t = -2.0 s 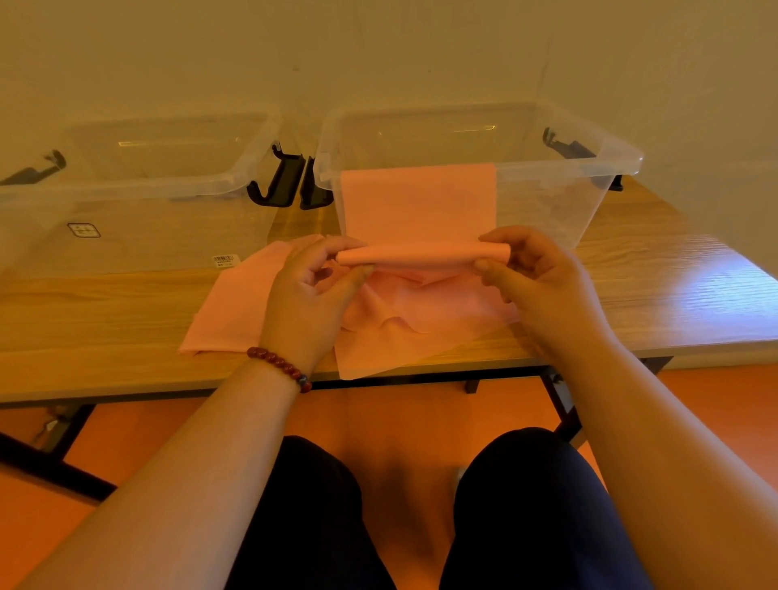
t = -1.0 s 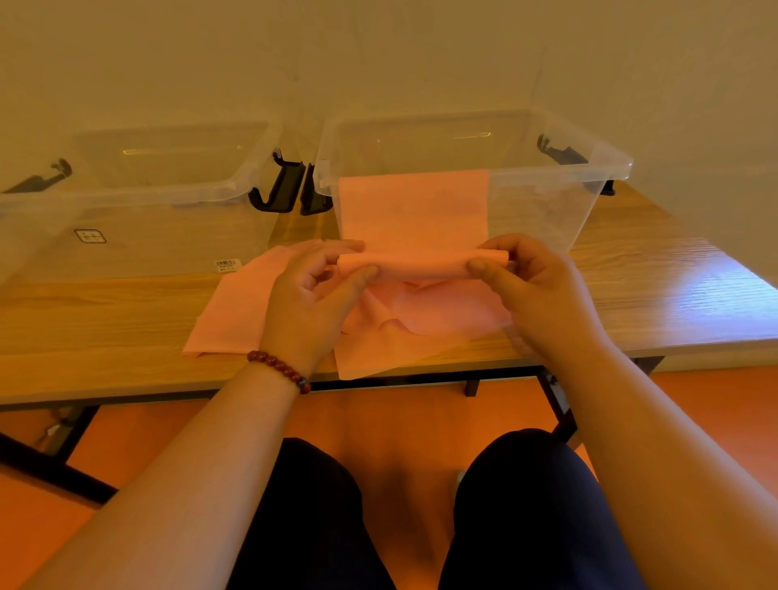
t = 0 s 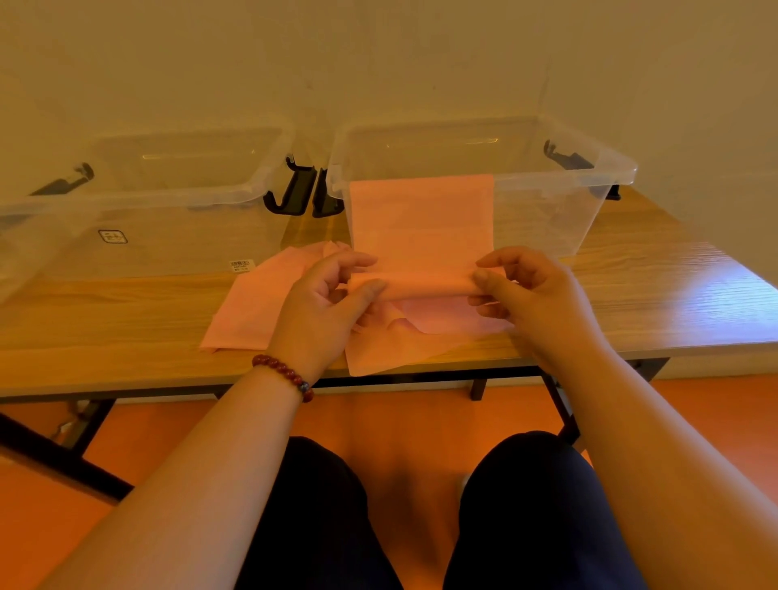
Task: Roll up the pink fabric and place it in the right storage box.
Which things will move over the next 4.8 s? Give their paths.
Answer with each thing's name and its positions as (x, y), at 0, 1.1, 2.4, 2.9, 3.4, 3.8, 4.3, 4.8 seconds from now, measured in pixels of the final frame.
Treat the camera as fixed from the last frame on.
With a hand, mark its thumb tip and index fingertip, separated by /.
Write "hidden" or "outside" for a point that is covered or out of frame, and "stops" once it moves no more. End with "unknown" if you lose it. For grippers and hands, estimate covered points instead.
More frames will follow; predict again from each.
right hand: (474, 269)/(478, 259) (478, 267)/(480, 252) (477, 277)/(481, 261) (472, 291)/(477, 252) (483, 268)/(482, 248) (478, 279)/(478, 259) (475, 280)/(481, 255) (472, 293)/(475, 263)

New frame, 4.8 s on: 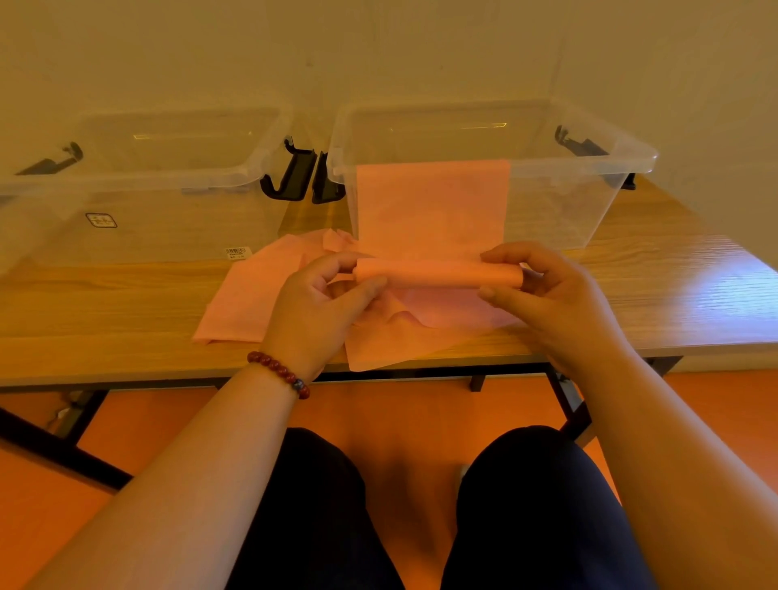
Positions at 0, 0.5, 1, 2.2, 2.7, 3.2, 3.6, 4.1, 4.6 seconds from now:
pink fabric strip (roll): (438, 270) (439, 267) (440, 242) (441, 177) (436, 186) (434, 191) (438, 191) (426, 184) (426, 189)
left hand: (382, 274)/(381, 257) (383, 281)/(380, 239) (377, 237)/(371, 211) (367, 164)/(372, 170) (364, 185)/(365, 155) (364, 194)/(357, 154) (375, 207)/(361, 157) (358, 191)/(358, 174) (360, 198)/(351, 160)
right hand: (481, 285)/(485, 253) (489, 266)/(488, 247) (492, 233)/(492, 233) (489, 185)/(504, 148) (482, 201)/(503, 135) (493, 191)/(500, 159) (499, 195)/(497, 174) (491, 201)/(501, 148) (506, 184)/(495, 177)

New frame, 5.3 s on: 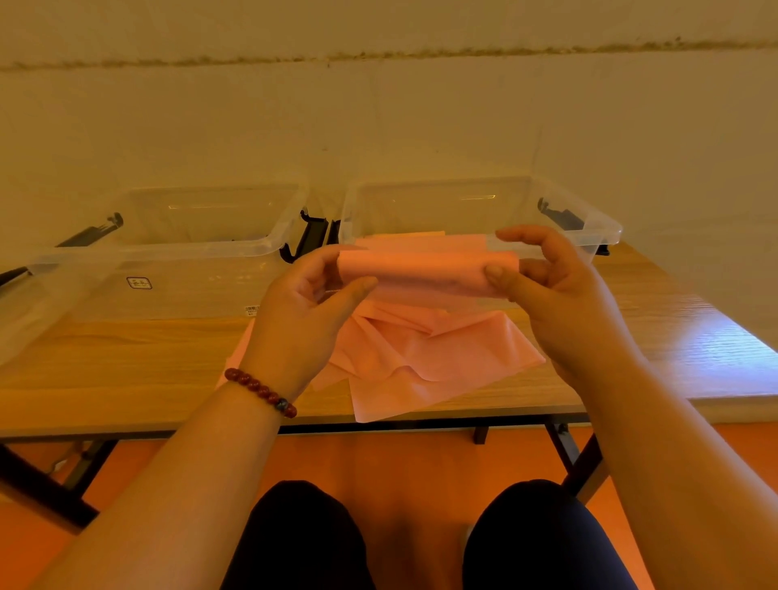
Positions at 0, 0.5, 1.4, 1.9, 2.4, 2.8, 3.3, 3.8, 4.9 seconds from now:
pink fabric strip (roll): (428, 268) (435, 275) (432, 272) (433, 300) (435, 290) (429, 269) (427, 266) (428, 269) (423, 276)
left hand: (373, 276)/(367, 245) (387, 285)/(374, 253) (372, 280)/(370, 252) (375, 287)/(375, 281) (375, 275)/(381, 265) (366, 259)/(371, 248) (365, 260)/(364, 238) (368, 269)/(359, 241) (365, 267)/(360, 248)
right hand: (486, 260)/(492, 237) (485, 266)/(483, 260) (490, 260)/(495, 243) (481, 289)/(483, 280) (477, 295)/(486, 254) (481, 258)/(484, 249) (475, 247)/(477, 234) (476, 251)/(479, 245) (463, 265)/(468, 244)

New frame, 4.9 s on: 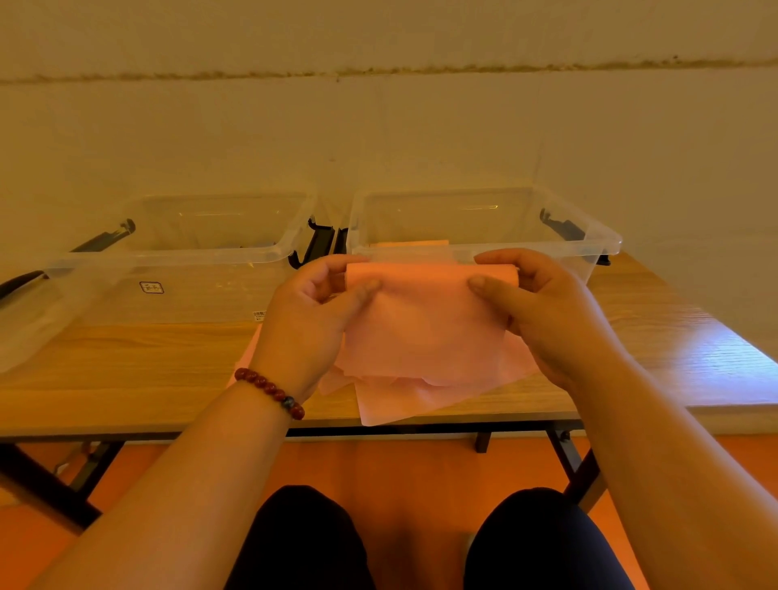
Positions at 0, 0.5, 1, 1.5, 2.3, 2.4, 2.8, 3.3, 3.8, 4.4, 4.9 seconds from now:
pink fabric strip (roll): (429, 283) (429, 284) (430, 285) (425, 291) (418, 295) (414, 297) (399, 284) (399, 242) (402, 213) (401, 210) (411, 227)
left hand: (373, 274)/(369, 256) (373, 275)/(369, 259) (376, 278)/(378, 265) (379, 279)/(383, 266) (382, 294)/(377, 267) (382, 296)/(376, 272) (377, 285)/(371, 258) (362, 249)/(361, 217) (361, 208)/(361, 195) (367, 196)/(368, 188) (373, 196)/(375, 190)
right hand: (468, 274)/(473, 253) (459, 279)/(466, 258) (461, 281)/(471, 259) (456, 290)/(465, 259) (442, 302)/(440, 274) (439, 311)/(432, 273) (434, 296)/(428, 271) (437, 249)/(432, 232) (432, 207)/(425, 199) (421, 204)/(416, 203) (428, 223)/(427, 220)

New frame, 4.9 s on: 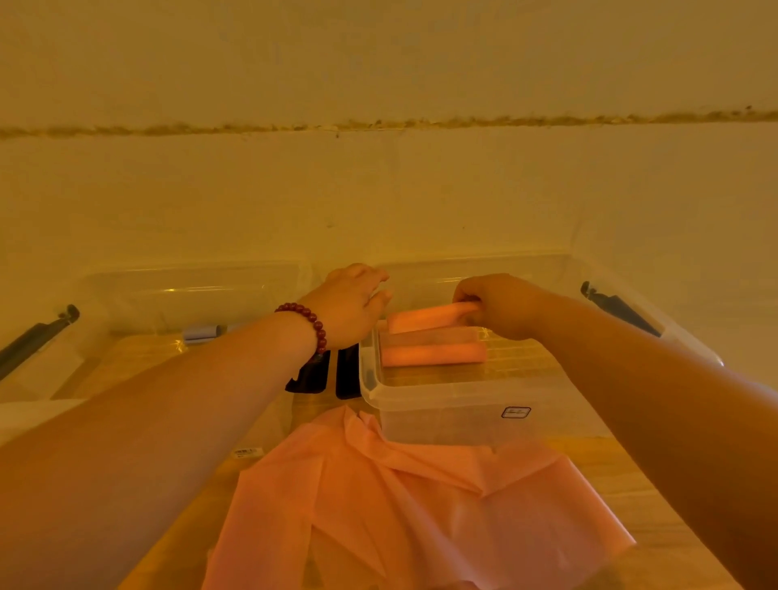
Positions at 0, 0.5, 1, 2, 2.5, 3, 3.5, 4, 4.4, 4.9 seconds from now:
pink fabric strip (roll): (434, 317) (431, 337) (440, 367) (430, 364) (434, 367) (435, 367) (435, 367) (434, 367) (434, 367) (435, 378)
right hand: (457, 315)/(453, 306) (452, 333)/(443, 321) (457, 360)/(447, 353) (451, 361)/(442, 344) (456, 366)/(445, 348) (454, 361)/(447, 348) (456, 362)/(447, 348) (455, 363)/(445, 348) (455, 368)/(443, 349) (444, 350)/(438, 334)

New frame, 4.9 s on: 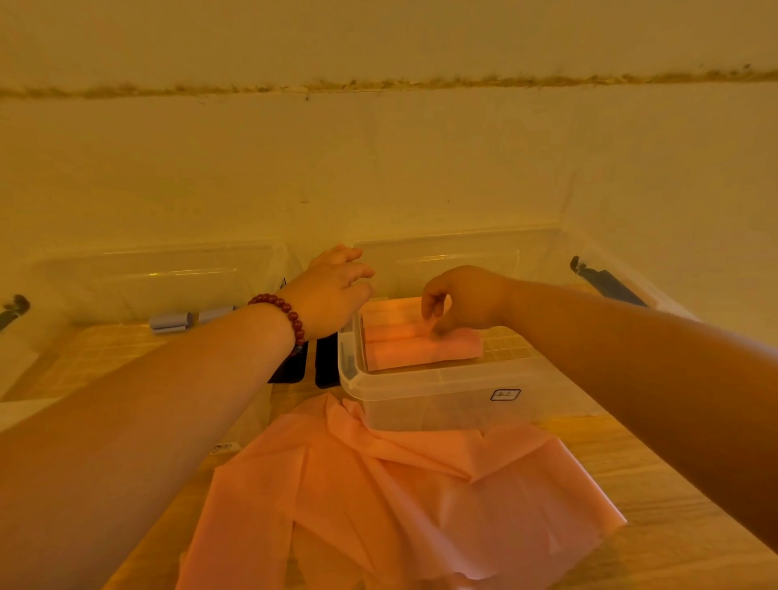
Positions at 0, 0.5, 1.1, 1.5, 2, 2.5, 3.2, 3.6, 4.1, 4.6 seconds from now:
pink fabric strip: (274, 482) (274, 482) (274, 482) (274, 482) (290, 459) (299, 456) (376, 396) (376, 401) (396, 427) (420, 426)
left hand: (371, 278)/(375, 264) (371, 266)/(371, 247) (370, 328)/(374, 305) (336, 454)/(330, 408) (260, 498)/(270, 469) (247, 486)/(249, 484) (320, 449)/(330, 450) (350, 436)/(370, 452) (373, 450)/(391, 464) (422, 457)/(436, 459)
right hand: (430, 331)/(424, 315) (415, 282)/(414, 270) (414, 342)/(411, 316) (419, 477)/(412, 436) (357, 548)/(346, 473) (274, 488)/(271, 502) (485, 399)/(454, 409) outside/(465, 424) (480, 427)/(476, 453) (492, 373)/(490, 416)

